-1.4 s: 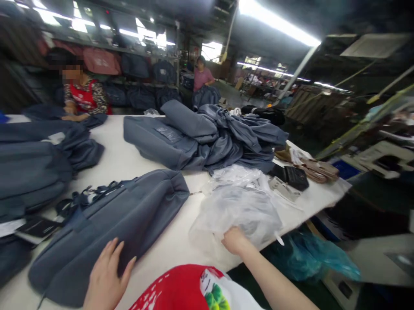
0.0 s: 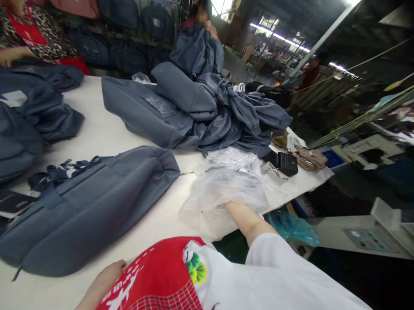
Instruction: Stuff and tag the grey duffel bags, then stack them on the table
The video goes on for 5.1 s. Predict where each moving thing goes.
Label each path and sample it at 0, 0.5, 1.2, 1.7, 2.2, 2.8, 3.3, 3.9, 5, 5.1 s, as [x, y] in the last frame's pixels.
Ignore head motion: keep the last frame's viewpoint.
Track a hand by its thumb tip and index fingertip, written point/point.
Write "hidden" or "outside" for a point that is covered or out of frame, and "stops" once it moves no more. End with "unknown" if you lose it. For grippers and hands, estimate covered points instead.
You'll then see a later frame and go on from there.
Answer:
black and white hang tags: hidden [209, 203] [139, 228] [128, 215] [137, 218] [134, 201] [136, 216] [134, 233] [125, 254] [116, 265]

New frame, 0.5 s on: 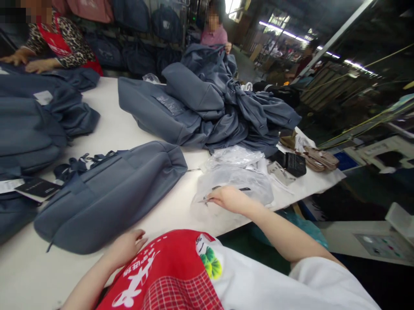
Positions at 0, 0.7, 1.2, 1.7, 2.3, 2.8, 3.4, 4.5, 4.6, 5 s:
black and white hang tags: [217, 195] [154, 212] [145, 200] [151, 204] [148, 189] [151, 202] [148, 217] [141, 233] [134, 242] [30, 292]
left hand: [146, 238]/[146, 235] [149, 204]/[155, 200] [132, 197]/[140, 197] [141, 199]/[146, 194] [141, 209]/[144, 202] [148, 211]/[154, 207] [148, 217]/[149, 209] [145, 225]/[151, 221] [138, 221]/[143, 229] [26, 258]/[48, 254]
right hand: [211, 201]/[210, 202] [156, 191]/[159, 200] [166, 180]/[165, 189] [150, 203]/[160, 197] [152, 194]/[158, 195] [155, 204]/[153, 205] [152, 214]/[148, 214] [158, 184]/[141, 188] [148, 187]/[132, 193] [83, 197]/[90, 190]

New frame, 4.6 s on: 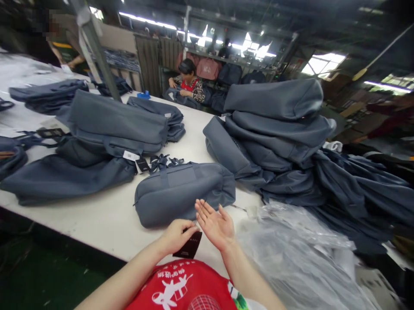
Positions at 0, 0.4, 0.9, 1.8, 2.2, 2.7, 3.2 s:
grey duffel bag: [183, 191] [183, 191] [176, 186] [174, 185] [172, 185] [175, 189] [174, 184]
black and white hang tags: [188, 244] [126, 229] [136, 185] [148, 185] [150, 182] [153, 184] [158, 181]
left hand: [197, 228]/[196, 237] [135, 206]/[139, 211] [145, 171]/[147, 177] [159, 175]/[163, 172] [157, 164]/[155, 172] [157, 166]/[156, 172] [156, 169]/[158, 177]
right hand: [218, 204]/[203, 202] [168, 185]/[171, 182] [162, 170]/[162, 171] [166, 171]/[165, 172] [170, 161]/[173, 168] [166, 170]/[165, 167] [134, 204]/[140, 189]

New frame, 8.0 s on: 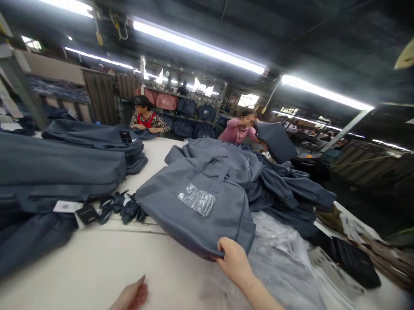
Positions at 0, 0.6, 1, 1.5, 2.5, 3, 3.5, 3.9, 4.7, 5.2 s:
grey duffel bag: [197, 205] [177, 252] [176, 255] [182, 234] outside [132, 282] [126, 293] [127, 297] [137, 285] [136, 275]
left hand: [151, 271]/[148, 279] [133, 307]/outside outside [131, 251]/[149, 236] [77, 304]/[95, 291] [163, 252]/[161, 235] [163, 248]/[162, 251] [108, 274]/[87, 287] [88, 291]/[101, 275] [101, 251]/[106, 233]
right hand: [218, 253]/[220, 253] [215, 228]/[216, 228] [209, 232]/[208, 238] [179, 265]/[175, 255] [194, 235]/[199, 206] [175, 237]/[178, 237] [173, 243]/[177, 241] [172, 242]/[177, 240] outside/[115, 287] outside

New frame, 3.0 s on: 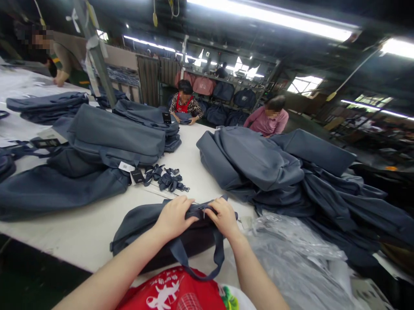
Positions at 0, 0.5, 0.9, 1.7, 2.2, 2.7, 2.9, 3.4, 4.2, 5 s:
grey duffel bag: [171, 231] [167, 236] [167, 239] [173, 234] [173, 227] [155, 219] [164, 216] [166, 208] [167, 216] [166, 215]
folded grey shoulder strap: hidden hidden hidden hidden hidden [164, 181] [164, 181] [164, 181] [122, 210] [139, 217]
left hand: [195, 218]/[194, 204] [196, 215]/[195, 216] [156, 219]/[144, 222] [142, 226]/[149, 219] [149, 203]/[153, 191] [137, 224]/[146, 207] [139, 223]/[148, 202] [136, 217]/[137, 210] [129, 221]/[136, 208] [121, 211]/[127, 212]
right hand: [205, 210]/[208, 211] [204, 214]/[207, 214] [203, 213]/[206, 213] [165, 246]/[161, 229] [161, 274]/[169, 269] [149, 189]/[149, 187] [160, 167]/[161, 168] [159, 177]/[163, 175] [126, 213]/[126, 214] [151, 222]/[150, 221]

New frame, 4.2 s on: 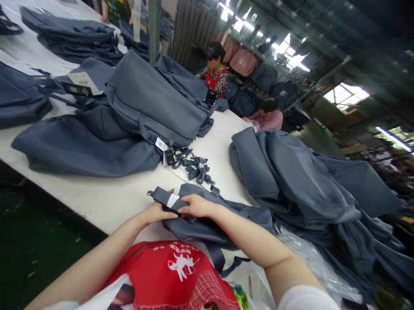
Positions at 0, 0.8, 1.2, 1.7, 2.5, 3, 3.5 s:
folded grey shoulder strap: [168, 200] [181, 210] [177, 210] hidden hidden hidden hidden
left hand: [176, 215]/[178, 199] [171, 204]/[173, 204] [183, 214]/[182, 217] [179, 205]/[176, 212] [162, 204]/[159, 207] [161, 208]/[160, 210] [165, 204]/[166, 206]
right hand: [179, 210]/[177, 210] [196, 220]/[193, 218] [179, 210]/[179, 213] [179, 212]/[182, 212] [172, 210]/[174, 210] [164, 205]/[167, 206] [197, 212]/[196, 209]

